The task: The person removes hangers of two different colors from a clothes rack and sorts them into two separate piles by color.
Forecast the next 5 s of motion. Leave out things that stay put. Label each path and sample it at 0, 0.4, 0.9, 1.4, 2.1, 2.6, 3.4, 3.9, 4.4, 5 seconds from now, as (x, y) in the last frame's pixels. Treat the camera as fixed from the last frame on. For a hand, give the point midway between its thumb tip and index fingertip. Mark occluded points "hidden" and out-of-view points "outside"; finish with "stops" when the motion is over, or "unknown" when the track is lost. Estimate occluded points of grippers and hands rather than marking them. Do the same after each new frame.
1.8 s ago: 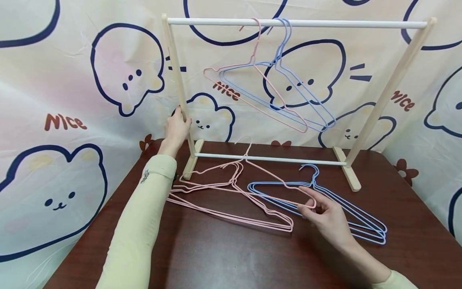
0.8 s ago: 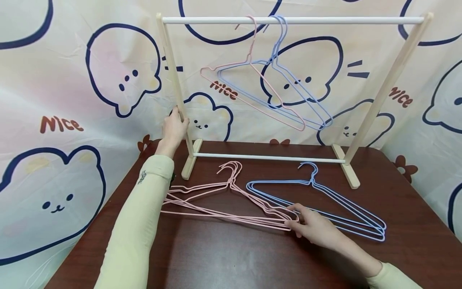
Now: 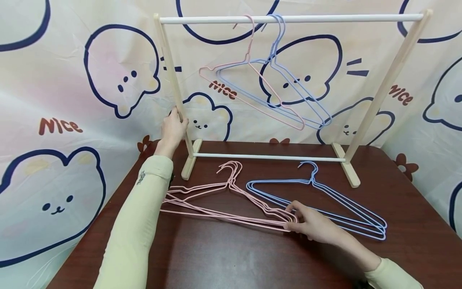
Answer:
blue wire hanger: (274, 83) (274, 83) (274, 83) (274, 83) (274, 83) (275, 85) (278, 82) (296, 69) (328, 74) (347, 101)
right hand: (279, 218) (281, 216) (278, 219) (289, 195) (319, 131) (318, 113) (322, 109) (336, 105) (362, 119) (388, 144)

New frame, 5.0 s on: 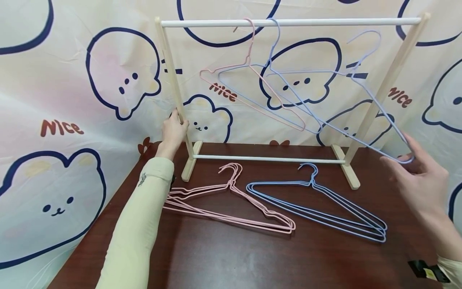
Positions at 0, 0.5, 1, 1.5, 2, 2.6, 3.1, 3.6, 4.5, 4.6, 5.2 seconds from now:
blue wire hanger: (346, 103) (335, 138) (318, 164) (315, 181) (314, 196) (313, 200) stops
right hand: (387, 146) (382, 171) (370, 193) (366, 206) (365, 218) (364, 222) (350, 209) (341, 180) (316, 131) (313, 130) (305, 122)

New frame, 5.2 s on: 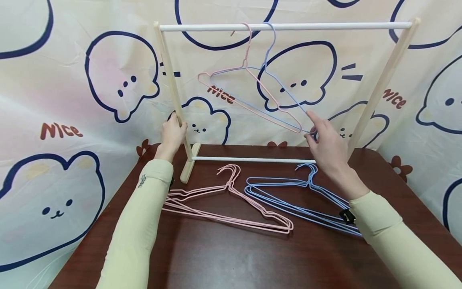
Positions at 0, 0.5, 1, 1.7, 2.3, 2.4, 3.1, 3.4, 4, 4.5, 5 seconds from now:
blue wire hanger: (263, 92) (272, 87) (290, 84) (328, 92) (338, 123) (333, 135) (321, 178) (317, 190) (314, 200) stops
right hand: (302, 123) (311, 117) (329, 117) (371, 134) (387, 167) (386, 173) (377, 206) (372, 212) (373, 222) (358, 199) (335, 161)

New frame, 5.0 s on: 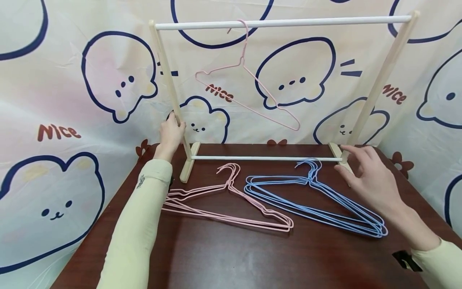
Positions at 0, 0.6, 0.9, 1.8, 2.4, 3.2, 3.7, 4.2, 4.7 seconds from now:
pink wire hanger: (245, 88) (245, 88) (245, 88) (251, 89) (262, 87) (274, 101) (263, 146) (249, 175) (238, 192)
right hand: (334, 158) (305, 131) (289, 122) (287, 116) (300, 123) (319, 140) (308, 173) (296, 193) (284, 201)

